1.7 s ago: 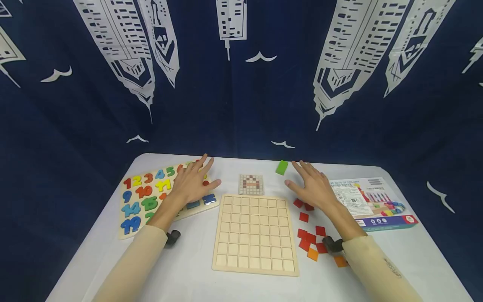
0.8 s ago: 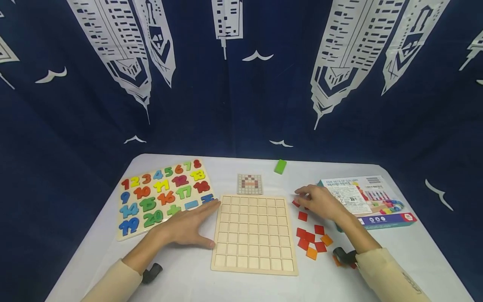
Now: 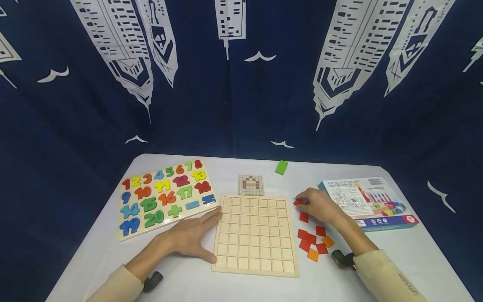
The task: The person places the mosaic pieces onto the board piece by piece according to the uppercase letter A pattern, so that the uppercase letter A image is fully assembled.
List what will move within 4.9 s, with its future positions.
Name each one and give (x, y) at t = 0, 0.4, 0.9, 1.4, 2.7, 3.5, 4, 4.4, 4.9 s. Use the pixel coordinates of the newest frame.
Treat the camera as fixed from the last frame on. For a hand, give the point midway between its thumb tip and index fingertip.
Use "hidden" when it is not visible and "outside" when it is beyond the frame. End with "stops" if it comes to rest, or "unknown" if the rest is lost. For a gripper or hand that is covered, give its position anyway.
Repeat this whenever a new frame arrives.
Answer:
red square mosaic tile: (298, 202) (298, 201) (295, 202) (293, 202) (290, 201) (265, 200) (257, 201) stops
right hand: (301, 204) (301, 203) (297, 203) (295, 201) (293, 197) (269, 197) (261, 198) (259, 199) (258, 201)

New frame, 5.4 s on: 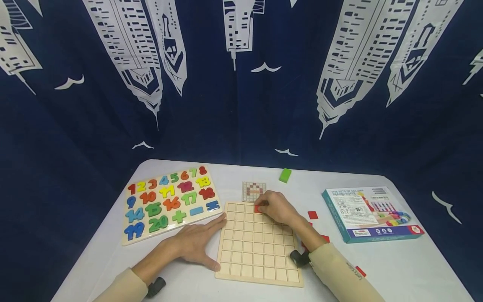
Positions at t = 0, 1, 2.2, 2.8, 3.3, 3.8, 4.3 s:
right hand: (262, 208) (262, 208) (296, 214) (309, 223) (310, 228) (308, 226) (307, 225)

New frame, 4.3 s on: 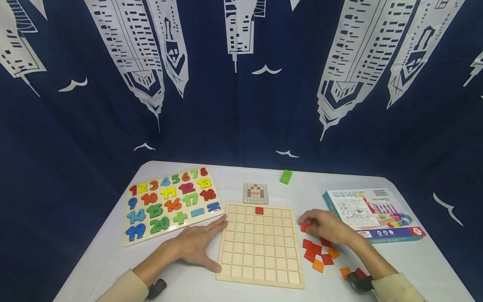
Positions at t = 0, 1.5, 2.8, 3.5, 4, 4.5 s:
red square mosaic tile: (305, 227) (300, 227) (289, 223) (278, 222) (271, 221) (266, 221)
right hand: (308, 227) (302, 224) (290, 219) (279, 219) (273, 218) (268, 219)

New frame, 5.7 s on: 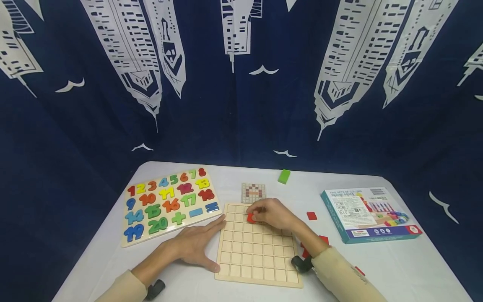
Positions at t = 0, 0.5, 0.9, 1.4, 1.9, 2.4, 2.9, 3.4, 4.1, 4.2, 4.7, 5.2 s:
right hand: (255, 215) (254, 214) (254, 215) (253, 215) (253, 215) (253, 216) (253, 216) (258, 217) (273, 218) (276, 218) (290, 220) (301, 222)

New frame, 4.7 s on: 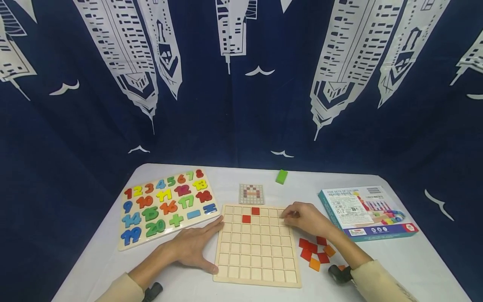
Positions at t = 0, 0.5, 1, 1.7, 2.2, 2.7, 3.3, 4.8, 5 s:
red square mosaic tile: (303, 243) (303, 243) (303, 243) (303, 243) (303, 243) (302, 240) (300, 235) (297, 231) (297, 229)
right hand: (288, 220) (299, 222) (303, 227) (306, 237) (305, 241) (303, 242) (302, 237) (300, 231) (299, 230)

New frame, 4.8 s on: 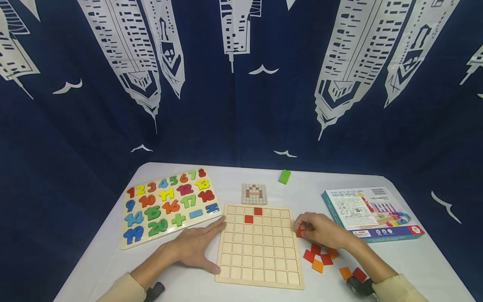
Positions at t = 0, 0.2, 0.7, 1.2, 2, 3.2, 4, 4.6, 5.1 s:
red square mosaic tile: (300, 232) (300, 230) (299, 230) (296, 230) (283, 227) (275, 226) (269, 224) (269, 222) (268, 220)
right hand: (303, 232) (302, 231) (302, 230) (298, 230) (285, 226) (278, 225) (273, 224) (271, 221) (271, 219)

